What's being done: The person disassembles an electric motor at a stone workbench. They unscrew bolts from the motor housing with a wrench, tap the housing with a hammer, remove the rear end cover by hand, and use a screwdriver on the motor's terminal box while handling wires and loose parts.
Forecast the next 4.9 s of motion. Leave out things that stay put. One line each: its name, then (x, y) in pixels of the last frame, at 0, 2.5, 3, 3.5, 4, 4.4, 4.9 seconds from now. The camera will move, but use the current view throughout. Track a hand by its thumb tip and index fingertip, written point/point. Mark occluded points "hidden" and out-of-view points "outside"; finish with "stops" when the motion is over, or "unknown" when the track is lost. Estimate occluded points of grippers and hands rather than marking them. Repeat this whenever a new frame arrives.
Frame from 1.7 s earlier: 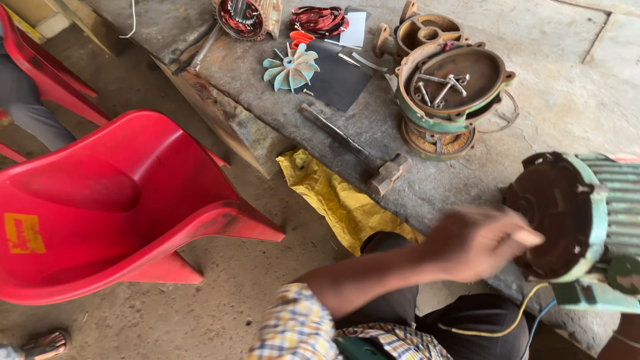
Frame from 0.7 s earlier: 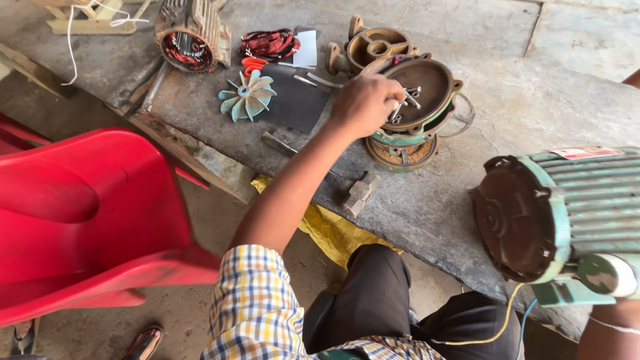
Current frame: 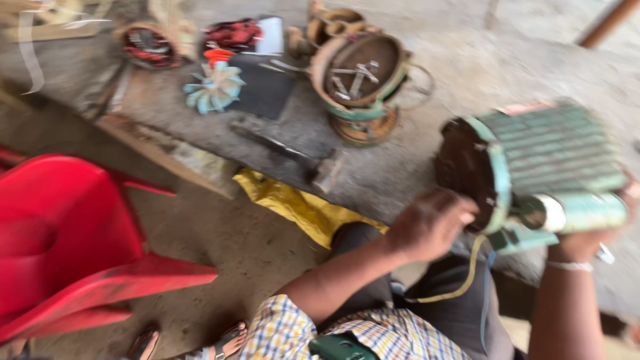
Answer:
green ribbed motor housing: (555, 170) hidden hidden (543, 164) (562, 172) (564, 175) (561, 178)
left hand: (467, 216)/(468, 204) (504, 216)/(494, 198) (511, 211)/(498, 191) (506, 203)/(494, 208) (495, 220)/(481, 211) (500, 209)/(486, 212) (504, 215)/(482, 214)

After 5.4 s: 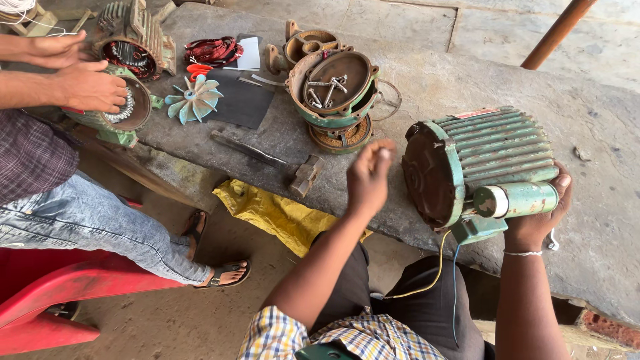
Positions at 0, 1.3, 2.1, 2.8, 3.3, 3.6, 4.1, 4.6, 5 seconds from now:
green ribbed motor housing: (500, 162) (498, 153) (476, 166) stops
round green and brown motor end cover: (432, 174) (432, 174) (432, 174) (432, 174) (432, 174) (432, 174) (414, 172) (416, 167) (417, 168)
hammer with black handle: (275, 162) (275, 162) (275, 162) (265, 158) (315, 238) (390, 261) (543, 193) (529, 190) (520, 211)
left hand: (385, 153)/(391, 149) (404, 113)/(398, 129) (437, 314)/(452, 307) (281, 150)/(275, 153) (306, 221)/(323, 228) (369, 239)/(392, 236) (417, 196)/(391, 129) stops
right hand: (567, 178)/(544, 164) (555, 172)/(547, 159) (475, 291)/(449, 285) (559, 212)/(564, 193) (395, 332)/(399, 273) (374, 310)/(402, 260) (523, 186)/(524, 152) (503, 180)/(506, 170) (495, 191)/(501, 158)

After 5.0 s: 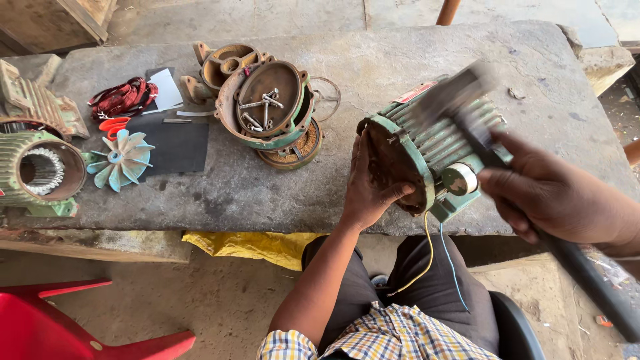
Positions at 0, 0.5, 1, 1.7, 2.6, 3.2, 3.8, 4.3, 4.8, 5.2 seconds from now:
green ribbed motor housing: (445, 142) (445, 142) (445, 142) (445, 142) (445, 142) (446, 124) (442, 133) (437, 123) stops
round green and brown motor end cover: (396, 162) (396, 163) (389, 170) (388, 184) (401, 187) (399, 187) (396, 203) (438, 202) (442, 209) (461, 206)
hammer with black handle: (515, 185) (525, 174) (517, 176) (578, 204) (565, 178) (563, 185) stops
left hand: (412, 192)/(361, 131) (410, 190)/(360, 135) (399, 198)/(344, 142) (370, 192)/(357, 150) (375, 201)/(377, 178) (374, 210)/(377, 181) (368, 224)/(376, 205) (439, 270)/(444, 229) (396, 219)/(409, 204) (487, 213)/(468, 199)
right hand: (485, 171)/(476, 134) (501, 163)/(485, 125) (492, 170)/(480, 126) (566, 189)/(565, 175) (551, 180)/(572, 159) (507, 181)/(516, 152) (502, 183)/(474, 168) (511, 130)/(492, 130) (533, 208)/(491, 209) (510, 216)/(479, 204)

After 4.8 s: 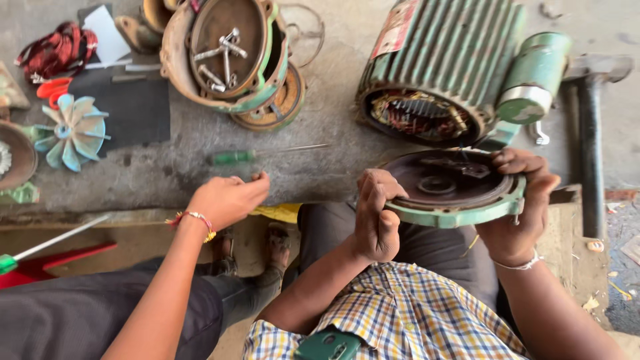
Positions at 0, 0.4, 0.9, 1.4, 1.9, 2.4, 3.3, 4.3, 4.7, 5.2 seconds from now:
round green and brown motor end cover: (448, 186) (474, 182) (451, 199) (496, 204) (515, 201) (520, 202) (469, 198) (507, 200) (472, 193) (474, 195)
left hand: (393, 212)/(409, 186) (510, 214)/(485, 188) (411, 193)/(396, 146) (423, 180)/(444, 170) (453, 198)/(457, 169) (457, 204)/(455, 167) (390, 199)/(385, 140) (517, 241)/(455, 167) (466, 201)/(386, 134) (464, 198)/(408, 135)
right hand: (561, 183)/(508, 181) (529, 188)/(493, 174) (509, 197)/(474, 182) (538, 174)/(508, 173) (562, 167)/(533, 167) (569, 171)/(515, 155) (541, 209)/(517, 170) (580, 208)/(527, 161) (527, 232)/(508, 176) (529, 255)/(515, 178)

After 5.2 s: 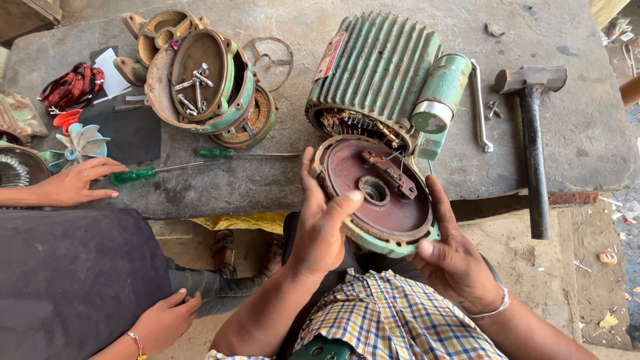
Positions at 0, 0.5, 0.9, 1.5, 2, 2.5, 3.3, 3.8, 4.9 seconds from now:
green ribbed motor housing: (375, 80) (375, 80) (375, 80) (375, 80) (373, 72) (358, 93) (342, 109) stops
round green and brown motor end cover: (375, 194) (385, 185) (341, 152) (341, 135) (353, 133) (315, 128) (283, 180) (294, 138) (281, 139)
left hand: (351, 194)/(319, 143) (323, 189)/(320, 165) (280, 136)/(324, 142) (323, 143)/(297, 127) (322, 129)/(298, 118) (281, 108)/(284, 88) (225, 174)/(219, 140) (218, 91)/(262, 86) (249, 178)/(252, 167)
right hand: (423, 246)/(425, 179) (410, 209)/(443, 169) (338, 165)/(373, 152) (311, 126)/(348, 88) (441, 5)/(405, 29) (429, 68)/(387, 62) (388, 236)/(420, 183) (298, 219)/(298, 196) (275, 236)/(267, 228)

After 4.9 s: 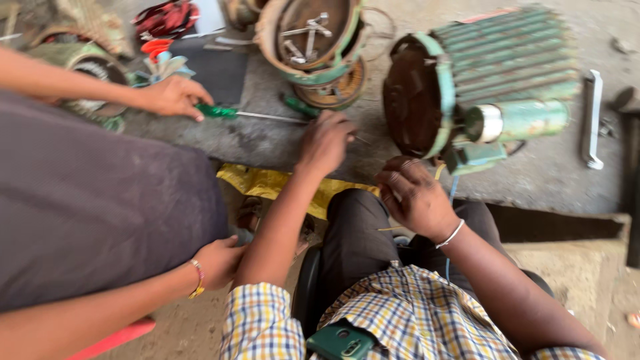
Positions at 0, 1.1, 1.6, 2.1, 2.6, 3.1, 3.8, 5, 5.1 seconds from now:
green-handled screwdriver: (320, 118) (462, 251) (465, 237) (467, 248) (467, 243) (473, 244) (465, 248) (466, 247) (470, 245)
left hand: (348, 135)/(354, 125) (452, 190)/(457, 191) (447, 183)/(456, 184) (442, 193)/(457, 189) (451, 200)/(462, 190) (462, 197)/(470, 189) (450, 197)/(470, 187) (460, 184)/(470, 182) (461, 184)/(473, 178)
right hand: (384, 191)/(381, 180) (483, 262)/(447, 244) (460, 266)/(467, 229) (451, 287)/(474, 247) (456, 291)/(481, 257) (471, 299)/(479, 257) (488, 283)/(456, 271) (490, 251)/(462, 250) (493, 252)/(459, 246)

